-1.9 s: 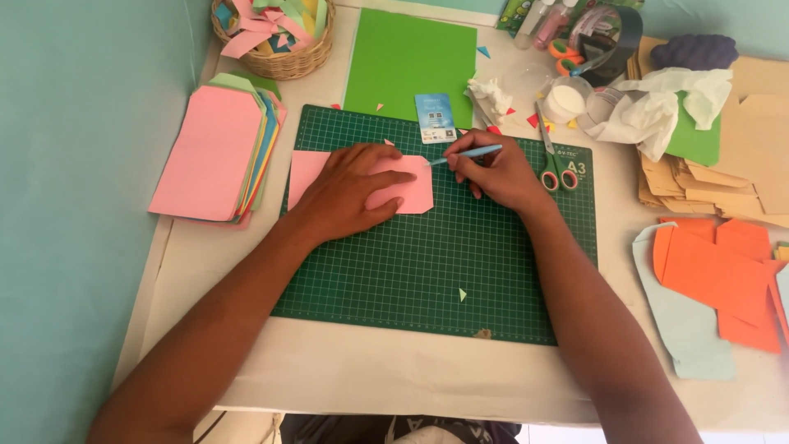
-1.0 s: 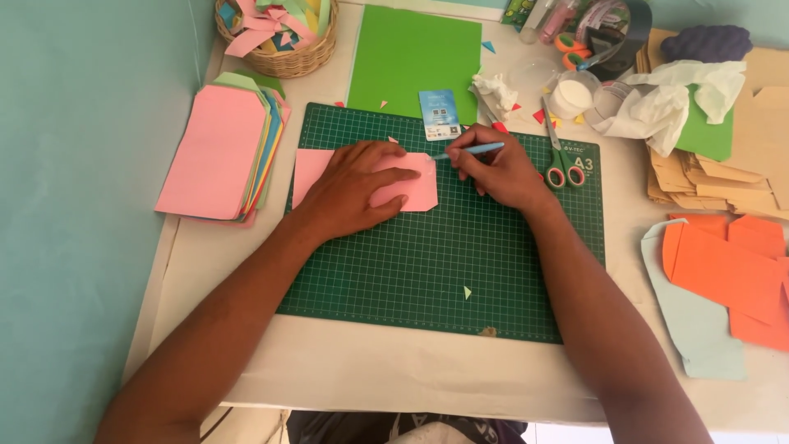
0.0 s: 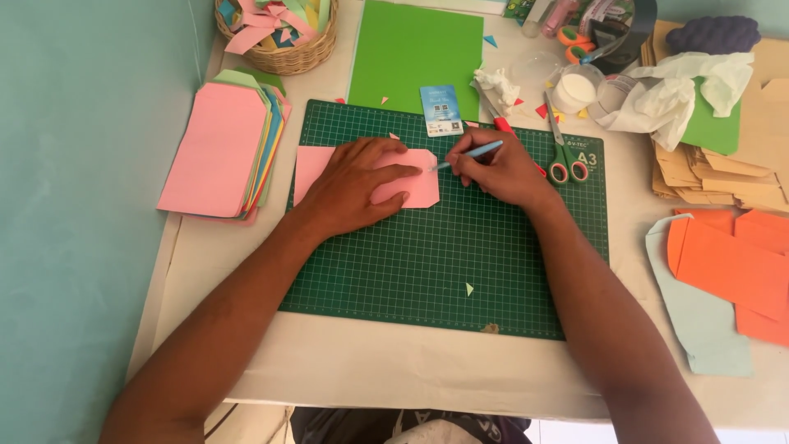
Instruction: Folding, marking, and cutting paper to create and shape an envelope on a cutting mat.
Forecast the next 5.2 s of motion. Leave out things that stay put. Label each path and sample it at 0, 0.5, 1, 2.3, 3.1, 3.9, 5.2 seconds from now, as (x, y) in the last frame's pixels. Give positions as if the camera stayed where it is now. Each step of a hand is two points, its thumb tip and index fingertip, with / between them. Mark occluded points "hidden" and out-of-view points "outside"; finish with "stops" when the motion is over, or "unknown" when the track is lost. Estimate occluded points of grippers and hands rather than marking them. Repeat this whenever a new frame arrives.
light blue glue applicator stick: (467, 157) (472, 149) (472, 158) (472, 153) (475, 161) (475, 163) (467, 173)
right hand: (450, 160)/(451, 157) (453, 150)/(452, 150) (457, 164)/(454, 162) (453, 157)/(453, 156) (459, 165)/(456, 163) (456, 170)/(453, 167) (450, 180)/(445, 173)

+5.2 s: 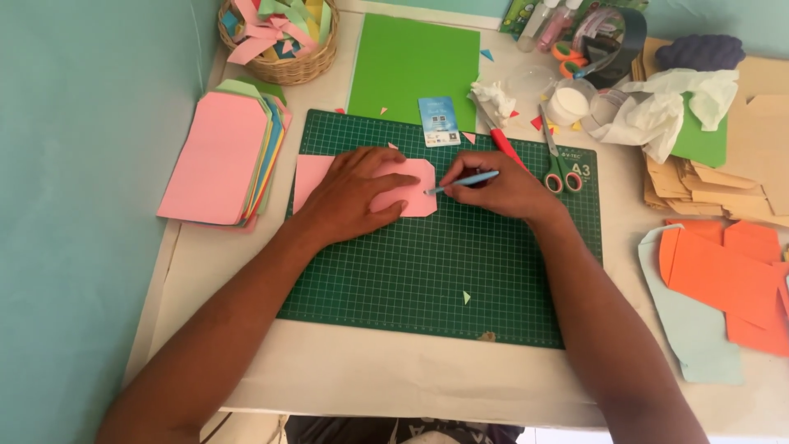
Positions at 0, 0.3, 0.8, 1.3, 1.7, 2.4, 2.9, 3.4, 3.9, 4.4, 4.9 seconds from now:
light blue glue applicator stick: (465, 183) (469, 172) (469, 177) (466, 192) (468, 186) (465, 182) (472, 162) (470, 174) (464, 177) (467, 179) (578, 84)
right hand: (448, 189)/(442, 182) (451, 179)/(447, 173) (449, 182)/(448, 178) (445, 202)/(447, 201) (446, 200)/(447, 195) (444, 191)/(452, 194) (453, 165)/(457, 165) (446, 181)/(444, 179) (444, 186)/(442, 182) (443, 194)/(441, 182) (588, 98)/(582, 84)

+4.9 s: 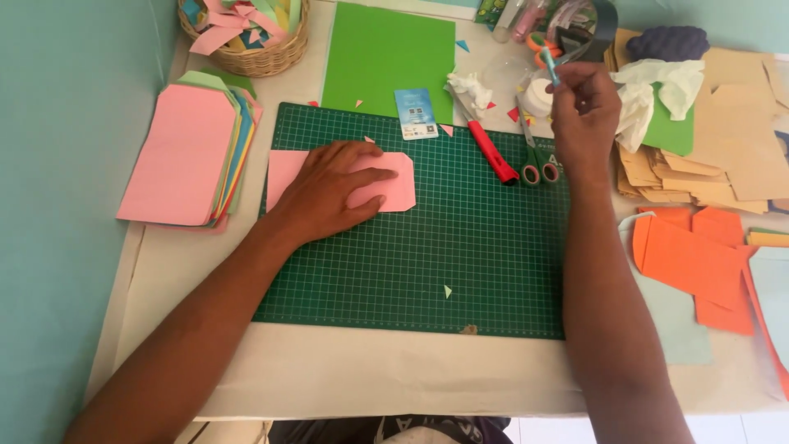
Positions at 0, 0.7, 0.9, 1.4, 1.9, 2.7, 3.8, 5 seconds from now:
light blue glue applicator stick: (554, 74) (549, 91) stops
blue and white plastic card: (415, 113) (415, 113) (415, 113) (415, 113) (410, 110) (437, 154) (437, 154) (431, 178)
left hand: (378, 201)/(394, 180) (378, 201)/(394, 179) (378, 201)/(394, 179) (379, 201)/(392, 169) (376, 198)/(383, 167) (378, 198)/(384, 172) (376, 198)/(374, 177) (379, 201)/(387, 173)
right hand: (564, 88)/(558, 74) (550, 95)/(552, 91) (549, 95)/(551, 87) (519, 93)/(512, 92) (400, 130)/(432, 86) (437, 161)/(446, 162) (435, 160)/(445, 162) (420, 188)/(428, 190)

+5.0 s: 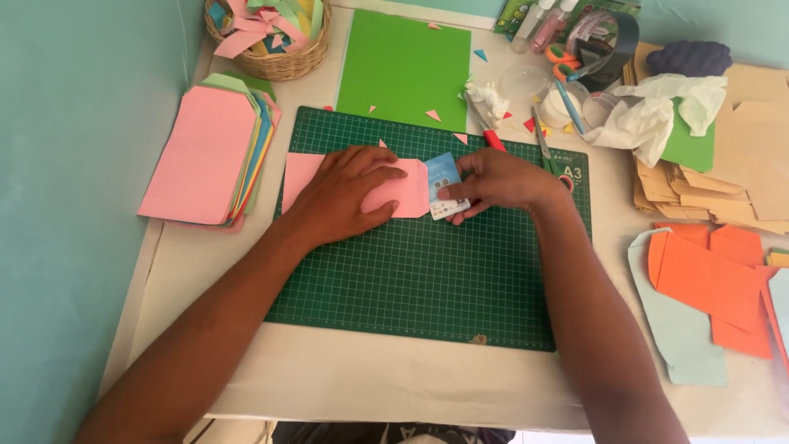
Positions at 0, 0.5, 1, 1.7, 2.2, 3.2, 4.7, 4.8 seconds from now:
blue and white plastic card: (446, 186) (440, 182) (434, 185) (427, 186) (430, 189) (430, 187) (442, 160) (444, 159)
right hand: (435, 195)/(442, 197) (431, 190)/(438, 180) (425, 193)/(432, 184) (420, 193)/(428, 184) (422, 194)/(431, 189) (422, 192)/(431, 185) (440, 166)/(441, 151) (440, 165)/(439, 154)

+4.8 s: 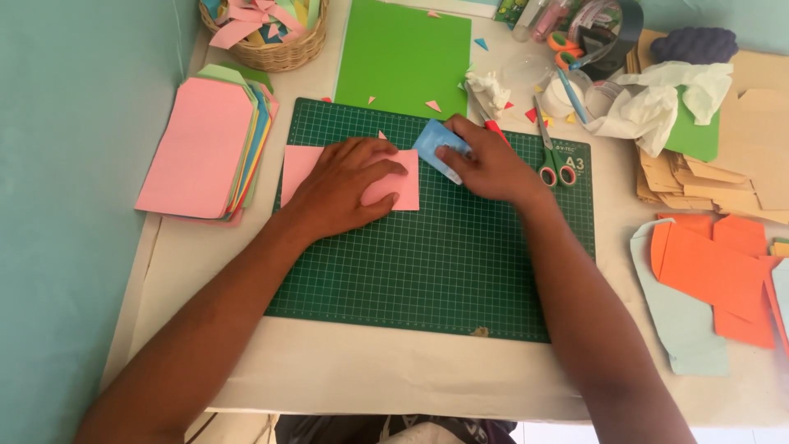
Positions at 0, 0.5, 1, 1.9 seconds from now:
blue and white plastic card: (445, 150) (442, 173) (439, 188) (440, 183)
right hand: (441, 156)/(440, 145) (440, 171)/(439, 169) (437, 190)/(421, 177) (433, 180)/(437, 184)

